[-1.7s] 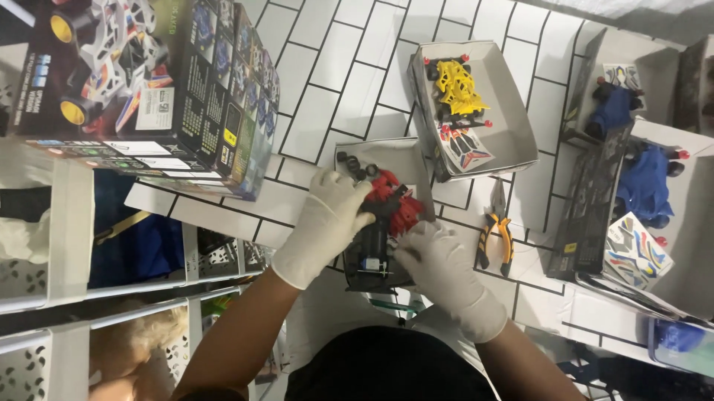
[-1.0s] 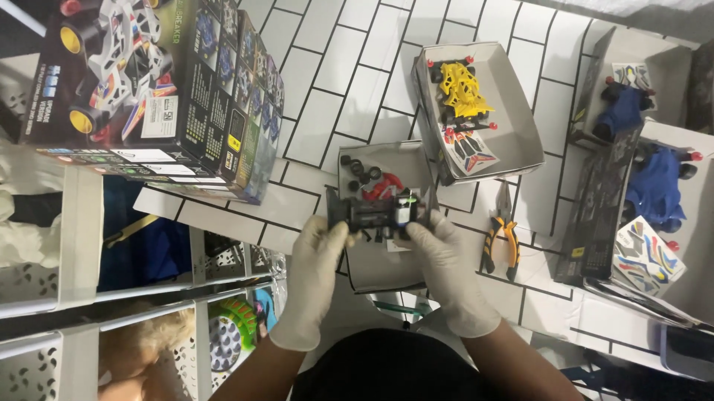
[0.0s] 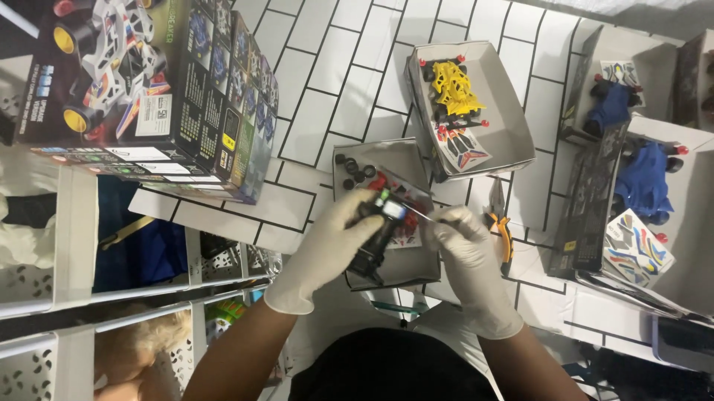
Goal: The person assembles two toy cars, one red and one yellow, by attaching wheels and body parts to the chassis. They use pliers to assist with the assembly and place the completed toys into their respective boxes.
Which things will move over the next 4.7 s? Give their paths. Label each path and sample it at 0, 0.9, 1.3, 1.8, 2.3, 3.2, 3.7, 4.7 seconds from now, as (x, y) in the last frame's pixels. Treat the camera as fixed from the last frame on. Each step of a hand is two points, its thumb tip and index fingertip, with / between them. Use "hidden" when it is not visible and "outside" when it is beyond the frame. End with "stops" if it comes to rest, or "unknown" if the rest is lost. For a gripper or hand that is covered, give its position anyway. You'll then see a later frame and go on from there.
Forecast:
black toy car chassis: (377, 236) (367, 250) (372, 254) (371, 254) (371, 254) (371, 254) (372, 253) (378, 246)
small black wheel with axle: (430, 219) (411, 211) (407, 208) (440, 204) (407, 204) (374, 194) hidden hidden
left hand: (388, 226)/(386, 203) (378, 248)/(371, 219) (401, 238)/(396, 224) (383, 209)/(380, 171) (399, 208)/(405, 187) (362, 216)/(358, 193) (375, 251)/(364, 233) (420, 252)/(417, 230)
right hand: (429, 228)/(432, 222) (395, 206)/(396, 200) (393, 209)/(382, 191) (435, 208)/(427, 184) (395, 209)/(395, 198) (384, 208)/(373, 189) (378, 236)/(379, 229) (417, 238)/(411, 228)

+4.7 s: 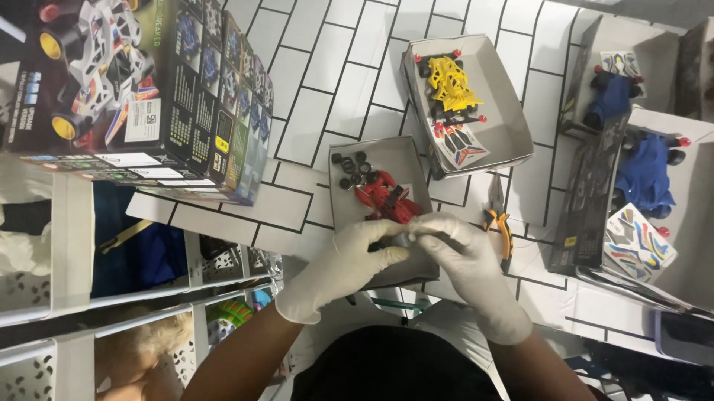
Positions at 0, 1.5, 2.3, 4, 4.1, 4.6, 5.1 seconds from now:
black toy car chassis: (374, 247) (371, 255) (377, 245) (377, 215) (352, 217) (366, 222) (368, 222)
orange-handled pliers: (496, 221) (427, 247) (384, 246) (488, 228) stops
left hand: (417, 252)/(414, 230) (379, 238)/(399, 208) (363, 202)/(372, 179) (263, 228)/(282, 197) (314, 220)/(362, 189) (346, 209)/(388, 195) (344, 211)/(369, 202)
right hand: (414, 237)/(407, 227) (449, 268)/(417, 240) (387, 265)/(386, 219) (423, 234)/(426, 232) (409, 241)/(412, 238) (390, 245)/(378, 232) (378, 247)/(376, 245)

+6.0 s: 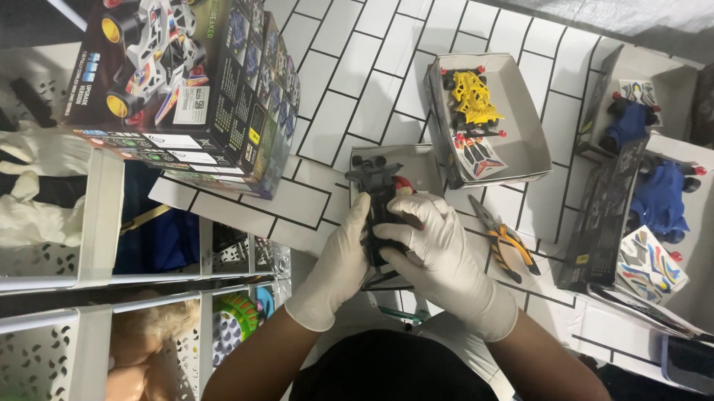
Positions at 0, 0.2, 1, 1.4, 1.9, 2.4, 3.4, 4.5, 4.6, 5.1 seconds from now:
black toy car chassis: (380, 214) (384, 215) (378, 213) (397, 225) (397, 200) (345, 215) stops
cardboard tray of red car parts: (398, 217) (398, 217) (398, 217) (398, 217) (398, 217) (398, 217) (412, 217) (348, 195) (343, 197) (360, 187)
printed toy car box lid: hidden hidden hidden hidden hidden hidden hidden (418, 211) (418, 212) (508, 310)
left hand: (365, 188)/(397, 185) (367, 189)/(395, 187) (374, 190)/(381, 187) (398, 192)/(395, 184) (395, 191)/(391, 183) (388, 209)/(374, 180) (363, 213)/(361, 204) (312, 204)/(300, 166) (305, 204)/(295, 165) (325, 189)/(308, 162)
right hand: (382, 247)/(373, 231) (381, 246)/(375, 234) (384, 240)/(384, 239) (393, 249)/(392, 251) (433, 212)/(428, 202) (446, 229)/(453, 216) (452, 233)/(462, 227) (423, 265)/(410, 236) (416, 288)/(409, 260) (628, 374)/(621, 348)

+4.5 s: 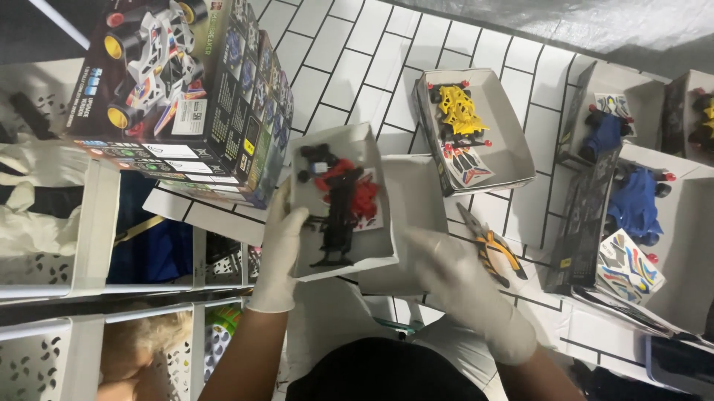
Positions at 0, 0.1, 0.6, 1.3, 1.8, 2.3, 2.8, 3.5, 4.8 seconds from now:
cardboard tray of red car parts: (343, 202) (338, 204) (354, 195) (372, 262) (365, 255) hidden hidden hidden hidden
printed toy car box lid: (411, 217) (411, 219) (498, 311) (371, 169) (365, 181) (372, 201) (385, 198) (389, 201) (365, 184)
left hand: (308, 210)/(296, 174) (302, 211)/(291, 173) (321, 196)/(304, 171) (347, 212)/(332, 178) (348, 199)/(316, 167) (339, 274)/(330, 256) (340, 258)/(337, 265) (333, 247)/(325, 249) (335, 250)/(332, 231)
right hand: (417, 269)/(403, 242) (410, 292)/(403, 265) (612, 369)/(605, 345) (448, 228)/(445, 193) (428, 219)/(422, 214) (420, 247)/(417, 247) (425, 259)/(422, 256) (403, 272)/(406, 258) (407, 255)/(417, 213)

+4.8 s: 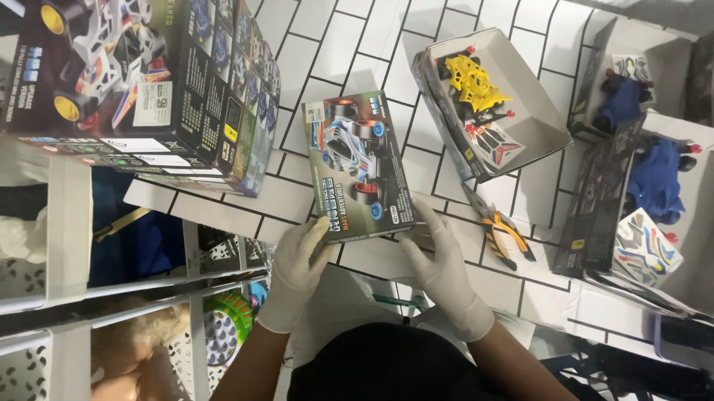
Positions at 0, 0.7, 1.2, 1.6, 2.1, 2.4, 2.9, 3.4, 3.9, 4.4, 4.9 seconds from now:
printed toy car box lid: (357, 167) (353, 170) (350, 170) (349, 168) (348, 166) (351, 165) (349, 166) (255, 128) (220, 93) stops
stack of toy car boxes: (145, 89) (145, 89) (140, 81) (183, 27) outside outside outside stops
cardboard tray for yellow car: (492, 105) (492, 105) (492, 105) (492, 105) (492, 105) (492, 105) (492, 105) (492, 105) (492, 105) (479, 105) (466, 123)
left hand: (329, 239)/(324, 220) (341, 240)/(322, 203) (177, 179)/(152, 174) (212, 104)/(178, 97) (238, 15)/(200, 26) outside/(208, 14) (249, 29)/(239, 14) (258, 198)/(235, 153) (217, 163)/(198, 123) (417, 136)/(393, 120) (423, 142)/(416, 121)
right hand: (405, 243)/(415, 197) (386, 240)/(397, 193) (386, 238)/(392, 202) (382, 234)/(393, 201) (382, 232)/(393, 199) (381, 229)/(394, 198) (384, 233)/(394, 194) (305, 195)/(288, 152) (271, 167)/(245, 124) (524, 104)/(540, 79) (511, 151)/(513, 147)

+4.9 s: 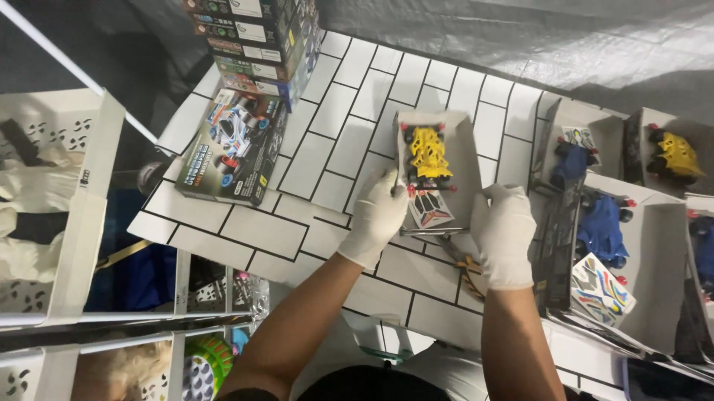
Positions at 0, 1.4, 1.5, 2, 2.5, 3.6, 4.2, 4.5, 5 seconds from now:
cardboard tray for yellow car: (438, 173) (342, 245) stops
yellow toy car: (426, 156) (329, 231) (329, 230) (331, 235) (335, 259) (340, 271) (338, 266) (336, 265) (334, 257)
left hand: (403, 187)/(398, 170) (333, 259)/(338, 237) (333, 259)/(338, 236) (329, 264)/(333, 234) (331, 289)/(338, 262) stops
right hand: (480, 199)/(482, 196) (365, 280)/(371, 270) (361, 279)/(364, 265) (358, 279)/(364, 265) (359, 225)/(362, 220) (319, 228)/(325, 222) (323, 217)/(323, 224) (315, 225)/(321, 218) (348, 230)/(361, 236)

